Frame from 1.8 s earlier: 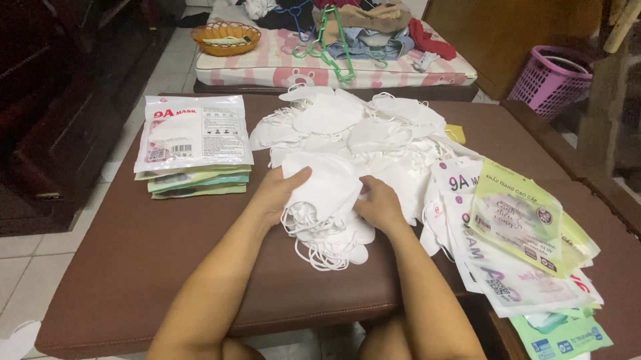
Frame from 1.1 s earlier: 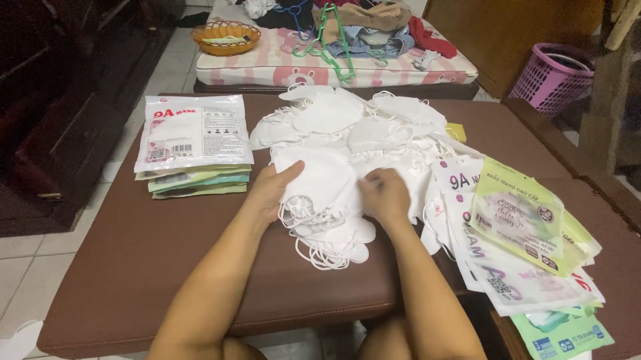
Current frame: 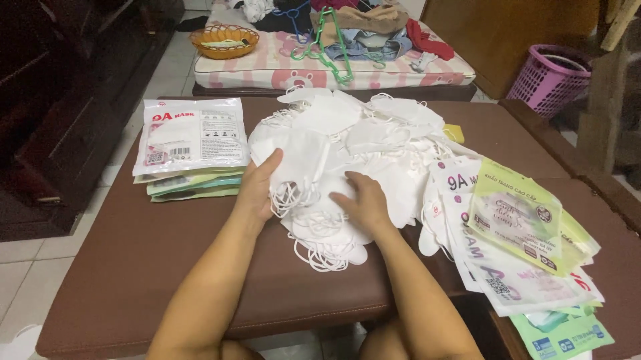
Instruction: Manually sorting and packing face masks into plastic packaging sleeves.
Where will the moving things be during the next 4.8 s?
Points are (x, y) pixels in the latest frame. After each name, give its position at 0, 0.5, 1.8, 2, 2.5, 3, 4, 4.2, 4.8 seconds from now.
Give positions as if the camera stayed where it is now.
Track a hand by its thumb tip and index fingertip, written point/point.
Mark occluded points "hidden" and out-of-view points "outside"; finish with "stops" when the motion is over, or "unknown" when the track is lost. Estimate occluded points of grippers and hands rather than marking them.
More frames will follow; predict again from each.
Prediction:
stack of white face masks: (292, 165) (298, 171) (290, 167) (288, 164) (291, 166) (315, 183) (294, 167) (293, 171) (291, 198)
white face mask: (334, 190) (366, 163) hidden hidden hidden hidden hidden hidden hidden
white face mask: hidden hidden (336, 187) (345, 177) (361, 158) (323, 178) hidden hidden hidden
left hand: (281, 151)/(281, 147) (288, 155)/(279, 150) (279, 152)/(274, 148) (276, 151)/(270, 146) (282, 152)/(271, 150) (282, 147)/(303, 154) (279, 153)/(273, 146) (276, 153)/(271, 146) (277, 186)/(248, 161)
right hand: (337, 193)/(349, 174) (391, 163)/(397, 160) (348, 187)/(355, 180) (364, 178)/(374, 167) (386, 163)/(393, 154) (352, 176)/(358, 171) (341, 180)/(355, 164) (329, 192)/(346, 168) (384, 165)/(387, 159)

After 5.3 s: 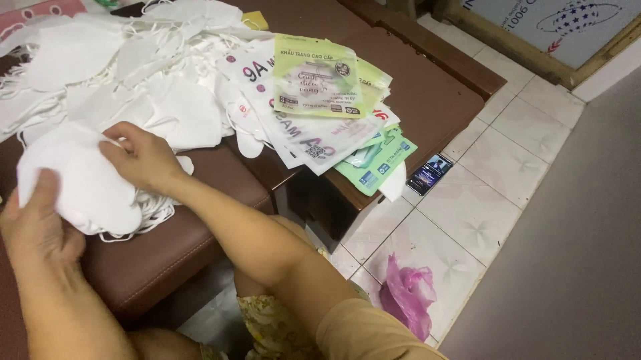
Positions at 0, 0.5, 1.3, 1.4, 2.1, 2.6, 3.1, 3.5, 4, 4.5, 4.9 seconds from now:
stack of white face masks: (78, 182) (54, 183) outside outside (50, 187) (58, 192) (46, 187) (45, 187) (51, 184) (49, 188) (85, 202)
white face mask: hidden hidden (111, 147) (111, 147) (130, 141) (103, 123) hidden hidden hidden hidden hidden
white face mask: hidden hidden hidden hidden hidden hidden hidden (116, 139) (116, 139) (119, 144) (77, 181)
left hand: (33, 176)/(42, 166) (5, 187)/(22, 178) outside outside outside/(26, 180) (8, 190)/(29, 180) outside/(20, 181) outside/(13, 180) outside/(21, 178) outside/(15, 184) (43, 188)/(29, 176)
right hand: (106, 146)/(106, 141) (136, 167)/(141, 143) (178, 159)/(164, 144) (159, 164)/(156, 143) (160, 134)/(157, 127) (152, 113)/(155, 104) (107, 157)/(117, 136) (129, 157)/(128, 154) (120, 174)/(145, 160) (142, 135)/(146, 126) (94, 161)/(100, 140)

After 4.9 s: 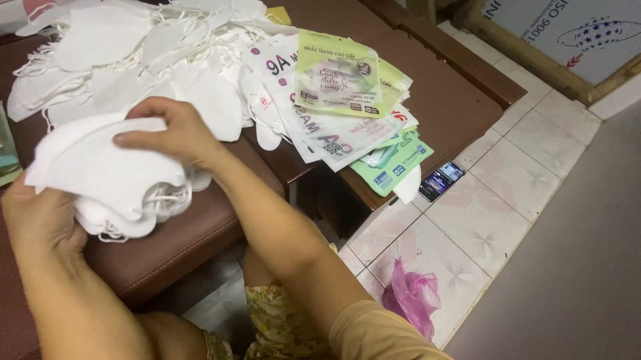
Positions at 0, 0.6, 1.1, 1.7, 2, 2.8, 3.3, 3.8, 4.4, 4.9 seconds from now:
stack of white face masks: (108, 182) (67, 165) (57, 162) (91, 159) (93, 160) (68, 164) (36, 168) (26, 166) (33, 162) (36, 161)
white face mask: hidden (131, 121) (133, 114) (80, 119) (97, 138) hidden hidden hidden hidden hidden
white face mask: hidden hidden hidden hidden hidden hidden hidden (158, 157) (169, 154) (178, 129)
left hand: (70, 165)/(58, 153) (22, 170)/(31, 164) (8, 170)/(18, 162) (54, 154)/(43, 149) (68, 163)/(58, 149) (29, 157)/(22, 154) outside outside stops
right hand: (123, 141)/(129, 122) (137, 134)/(144, 119) (163, 126)/(157, 124) (121, 125)/(127, 117) (143, 132)/(148, 107) (152, 107)/(150, 100) (158, 152)/(163, 141) (179, 116)/(180, 90) (181, 152)/(181, 111) (187, 108)/(201, 72)

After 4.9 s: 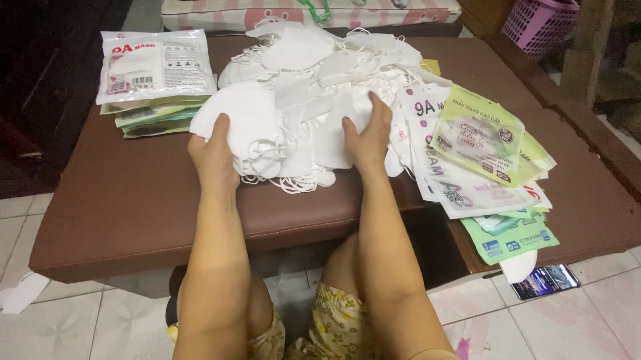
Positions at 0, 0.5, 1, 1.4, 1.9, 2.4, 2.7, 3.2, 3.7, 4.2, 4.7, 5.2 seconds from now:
stack of white face masks: (241, 127) (252, 128) (262, 139) (262, 134) (268, 134) (280, 143) (281, 142) (285, 153) (291, 150) (291, 152) (288, 150) (277, 140)
white face mask: (334, 135) (332, 132) (271, 104) (270, 118) (272, 123) hidden hidden hidden hidden hidden hidden hidden
white face mask: hidden hidden (356, 123) (356, 123) (356, 123) (350, 126) (351, 113) (282, 150) (293, 145) (290, 146) hidden hidden
left hand: (224, 114)/(211, 115) (237, 117)/(226, 116) (251, 125)/(218, 97) (240, 131)/(216, 112) (247, 118)/(245, 122) (267, 126)/(262, 128) (268, 129)/(266, 132) (242, 109)/(263, 124) (255, 120)/(267, 124) (251, 114)/(271, 124) (279, 133)/(275, 136) (269, 127)/(265, 131)
right hand: (346, 122)/(368, 99) (357, 123)/(362, 105) (287, 131)/(292, 112) (259, 165)/(273, 140) (250, 180)/(262, 152) (362, 143)/(388, 126) (387, 119)/(391, 110) (303, 123)/(310, 120) (318, 108)/(323, 106) (306, 111)/(312, 110) (352, 122)/(364, 113) (369, 122)/(371, 116)

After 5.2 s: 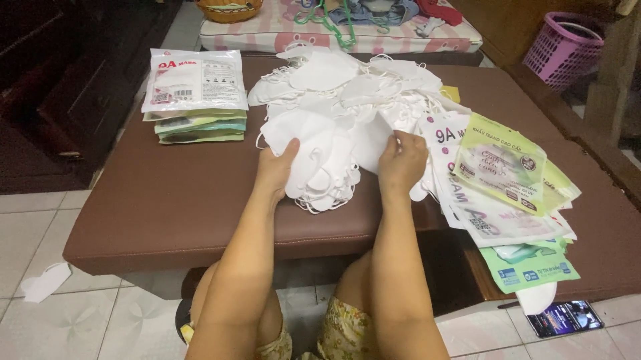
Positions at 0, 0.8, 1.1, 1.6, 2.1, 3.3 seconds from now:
stack of white face masks: (304, 152) (315, 162) (277, 132) (280, 132) (297, 143) (281, 137)
white face mask: (373, 142) (316, 168) hidden hidden hidden hidden
white face mask: hidden (376, 133) (376, 133) (366, 134) (331, 154) hidden
left hand: (298, 139)/(293, 143) (307, 145)/(308, 151) (270, 124)/(270, 125) (276, 122)/(272, 126) (297, 132)/(292, 136) (267, 129)/(265, 118)
right hand: (393, 139)/(396, 134) (335, 140)/(341, 139) (379, 138)/(393, 128) (395, 137)/(397, 132) (382, 129)/(387, 123) (349, 130)/(355, 124)

